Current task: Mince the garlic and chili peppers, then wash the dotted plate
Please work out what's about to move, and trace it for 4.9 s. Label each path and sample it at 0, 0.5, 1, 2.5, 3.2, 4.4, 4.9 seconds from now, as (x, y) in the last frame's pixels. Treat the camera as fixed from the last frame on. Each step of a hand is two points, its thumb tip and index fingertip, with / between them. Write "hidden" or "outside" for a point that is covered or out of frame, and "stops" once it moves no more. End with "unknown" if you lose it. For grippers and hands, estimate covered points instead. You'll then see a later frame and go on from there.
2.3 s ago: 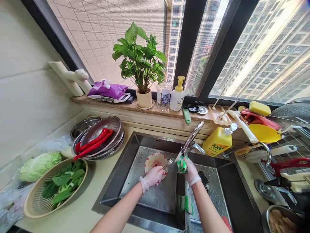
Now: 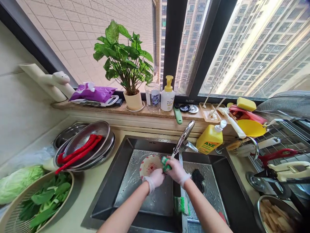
green and white striped dishcloth: (166, 164) (179, 161) (170, 167) (172, 170) (172, 167) (172, 165) (178, 163)
metal fork: hidden (160, 171) hidden hidden hidden hidden (166, 166)
left hand: (165, 176)/(163, 179) (158, 171)/(157, 176) (168, 176)/(166, 180) (169, 163)/(169, 164) (169, 159)/(168, 160) unknown
right hand: (168, 169)/(169, 166) (175, 159)/(177, 158) (168, 166)/(171, 164) (170, 169)/(172, 167) (171, 167)/(172, 165) (170, 166)/(172, 166) (176, 159)/(177, 158)

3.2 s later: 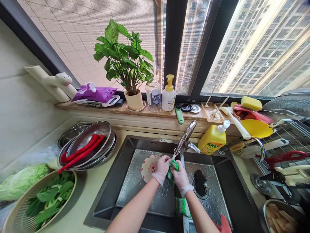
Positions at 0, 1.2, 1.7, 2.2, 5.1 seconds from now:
green and white striped dishcloth: (173, 168) (172, 166) (179, 163) (178, 165) (183, 163)
metal fork: hidden hidden (167, 167) hidden (163, 175)
right hand: (171, 168)/(173, 166) (170, 167)/(172, 167) (177, 159)/(178, 159) (178, 163)/(178, 161) (180, 167)/(181, 166)

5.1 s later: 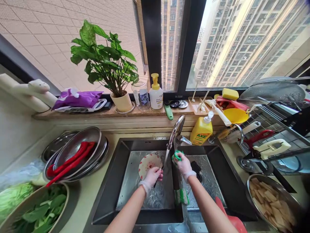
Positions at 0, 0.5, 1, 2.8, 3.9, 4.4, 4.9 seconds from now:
white plate with pink dots: (150, 166) (150, 166) (150, 166) (150, 166) (150, 166) (150, 163) (155, 161)
green and white striped dishcloth: (177, 157) (177, 182) (173, 160) (182, 194) stops
metal fork: (160, 171) (164, 152) hidden (293, 153) hidden hidden hidden
left hand: (166, 169)/(162, 173) (169, 155)/(167, 155) (173, 158)/(172, 158) unknown
right hand: (175, 161)/(176, 159) (183, 193)/(180, 190) (170, 163)/(173, 166) outside unknown

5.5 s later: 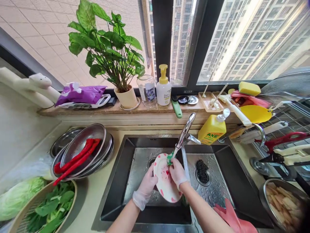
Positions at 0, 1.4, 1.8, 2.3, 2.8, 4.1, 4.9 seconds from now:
white plate with pink dots: (167, 178) (162, 179) (163, 175) (164, 185) (164, 177) (175, 173) (157, 173)
green and white striped dishcloth: (170, 159) (168, 151) (159, 165) (171, 154) (166, 152) (167, 167) (170, 159)
left hand: (162, 176)/(161, 161) (155, 180)/(149, 164) (157, 180)/(153, 165) (149, 177)/(155, 170) (154, 178)/(154, 169) (157, 171)/(158, 170) (153, 169)/(157, 166)
right hand: (172, 166)/(168, 163) (169, 164)/(164, 161) (160, 174)/(157, 173) (172, 162)/(169, 160) (165, 166)/(162, 164) (160, 183)/(159, 185) (166, 166)/(164, 168)

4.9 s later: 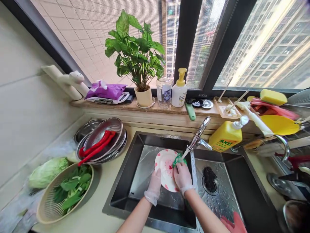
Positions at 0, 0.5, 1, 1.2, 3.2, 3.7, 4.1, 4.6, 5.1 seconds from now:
white plate with pink dots: (169, 170) (165, 164) (176, 166) (177, 160) (174, 172) (170, 172) (172, 169) (169, 161) (172, 169)
green and white striped dishcloth: (179, 160) (184, 161) (191, 174) (184, 168) (186, 163) (173, 161) (175, 164) (178, 171) (178, 175)
left hand: (162, 166)/(165, 165) (157, 165)/(157, 162) (176, 181)/(177, 175) (175, 172)/(177, 173) (170, 176)/(173, 168) (180, 168)/(177, 171) (166, 162)/(166, 165) (165, 162)/(164, 161) (174, 170)/(174, 167)
right hand: (174, 166)/(172, 167) (183, 160)/(181, 162) (186, 153)/(186, 156) (182, 156)/(180, 159) (183, 157)/(182, 157) (173, 166)/(171, 160) unknown

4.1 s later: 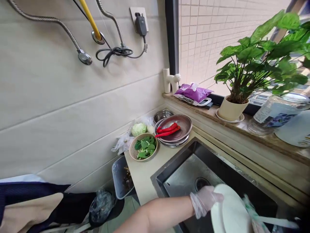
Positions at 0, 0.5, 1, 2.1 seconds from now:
white plate with pink dots: (231, 211) (226, 196) (232, 212) (241, 223)
green and white striped dishcloth: (234, 209) (236, 221) (235, 227) hidden
left hand: (225, 196)/(221, 198) (221, 192)/(218, 191) (235, 216)/(234, 211) outside

